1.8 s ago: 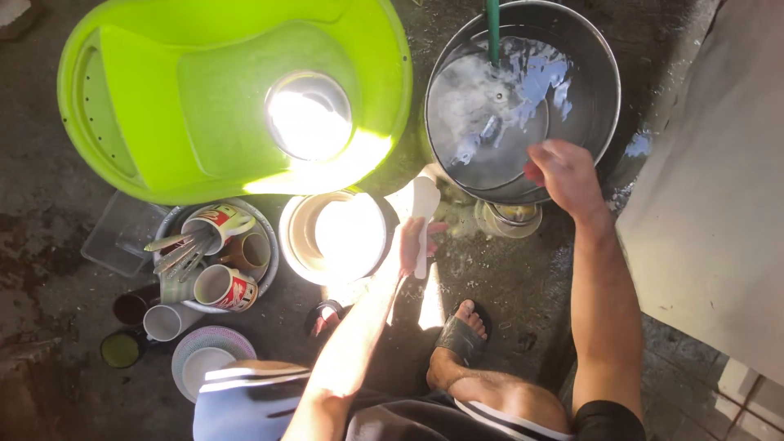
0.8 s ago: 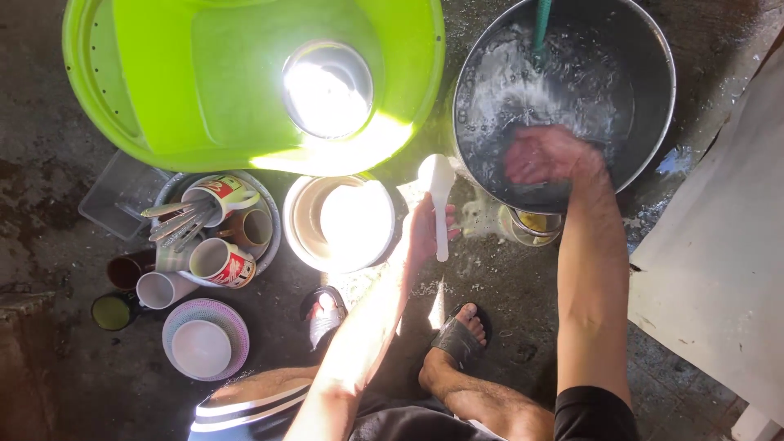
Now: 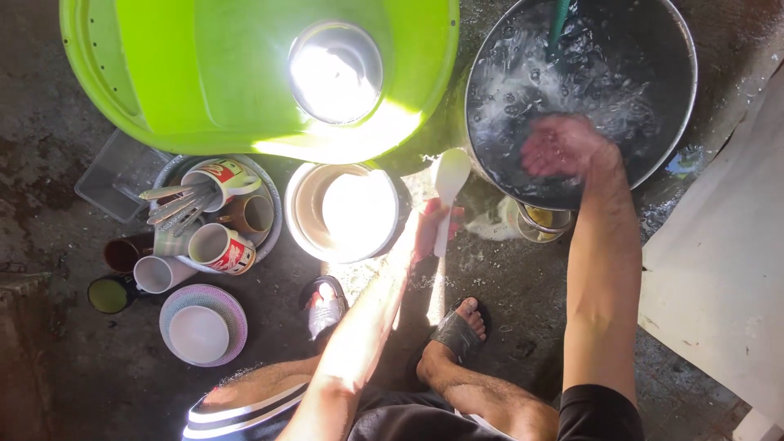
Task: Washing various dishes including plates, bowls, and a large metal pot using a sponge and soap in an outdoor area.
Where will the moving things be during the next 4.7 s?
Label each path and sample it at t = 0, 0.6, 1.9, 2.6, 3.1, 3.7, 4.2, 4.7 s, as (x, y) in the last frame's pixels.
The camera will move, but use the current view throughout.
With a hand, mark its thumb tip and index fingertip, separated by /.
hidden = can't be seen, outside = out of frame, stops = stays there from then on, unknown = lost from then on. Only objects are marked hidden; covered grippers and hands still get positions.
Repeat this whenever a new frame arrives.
white plastic rice paddle: (447, 194) (455, 201) (439, 190) (437, 185) (473, 219) (439, 174) (259, 220) (242, 255)
left hand: (445, 205)/(451, 201) (451, 220)/(456, 205) (446, 212)/(446, 203) (450, 190)/(454, 196) (482, 189)/(486, 193) (345, 160)/(345, 175) (243, 313)/(252, 309) (250, 308)/(256, 306)
right hand: (533, 126)/(526, 148) (550, 105)/(548, 107) (504, 128)/(501, 129) (456, 222)/(465, 211) (469, 259)/(486, 261) (458, 185)/(464, 171) (274, 220)/(276, 210) (236, 251)/(246, 232)

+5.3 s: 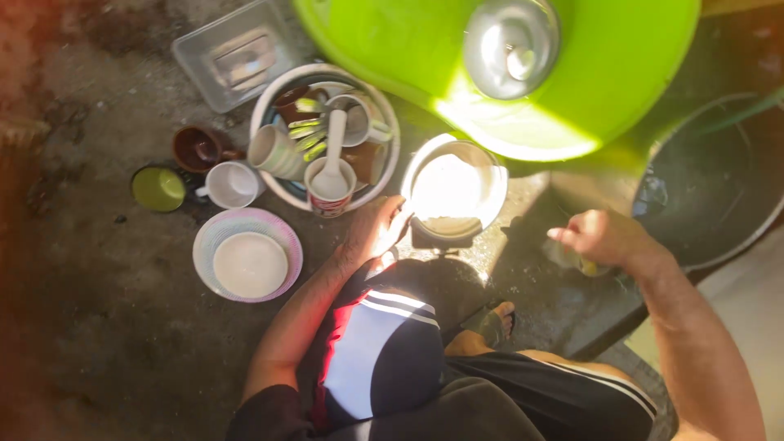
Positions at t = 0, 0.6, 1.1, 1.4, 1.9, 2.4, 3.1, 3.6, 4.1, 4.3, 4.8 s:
small metal rice cooker pot: (453, 187) (451, 192) (479, 217) (503, 199) (516, 193) (496, 209) (471, 203) (500, 205) stops
translucent plastic dipper: (579, 255) (579, 255) (579, 255) (579, 255) (579, 255) (570, 250) (569, 269) (536, 281) (546, 243) (556, 237) (691, 193)
yellow sponge: (588, 265) (588, 265) (588, 265) (588, 265) (588, 265) (588, 265) (590, 268) (571, 287) (506, 277) (482, 262) (490, 248)
left hand: (411, 220)/(407, 209) (411, 199)/(410, 197) (458, 208)/(460, 202) (527, 192)/(508, 190) (537, 186)/(506, 185) (510, 182)/(484, 190) (471, 172)/(451, 163) (530, 292)/(559, 277) (479, 272)/(483, 266) (466, 263)/(463, 254) (477, 257)/(469, 244)
right hand: (551, 232)/(570, 244) (681, 265)/(677, 266) (636, 194)/(620, 207) (560, 221)/(548, 215) (726, 248)/(719, 250) (583, 256)/(596, 248) (583, 279)/(579, 271) (551, 300)/(573, 279) (551, 268)/(555, 249) (557, 263)/(545, 253) (695, 212)/(729, 186)

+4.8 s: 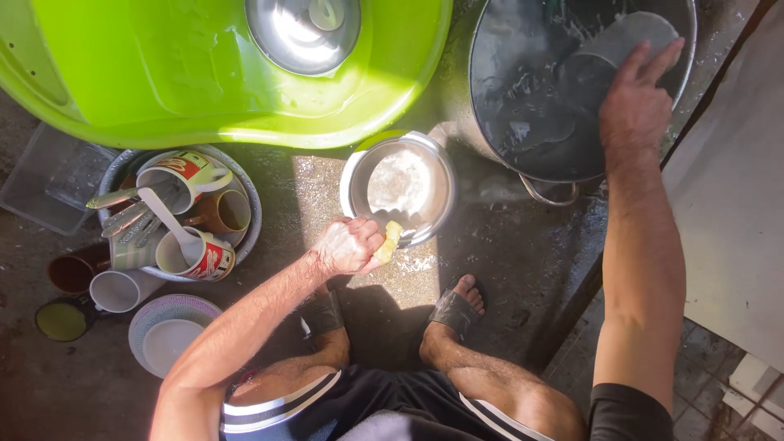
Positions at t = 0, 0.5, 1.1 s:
translucent plastic dipper: (619, 64) (559, 80) (370, 142)
yellow sponge: (387, 243) (354, 189) (334, 188)
left hand: (386, 253)/(371, 245) (355, 200)/(360, 167) (343, 167)/(338, 155)
right hand: (630, 85)/(655, 36) (576, 95)/(568, 63) (413, 143)/(391, 83)

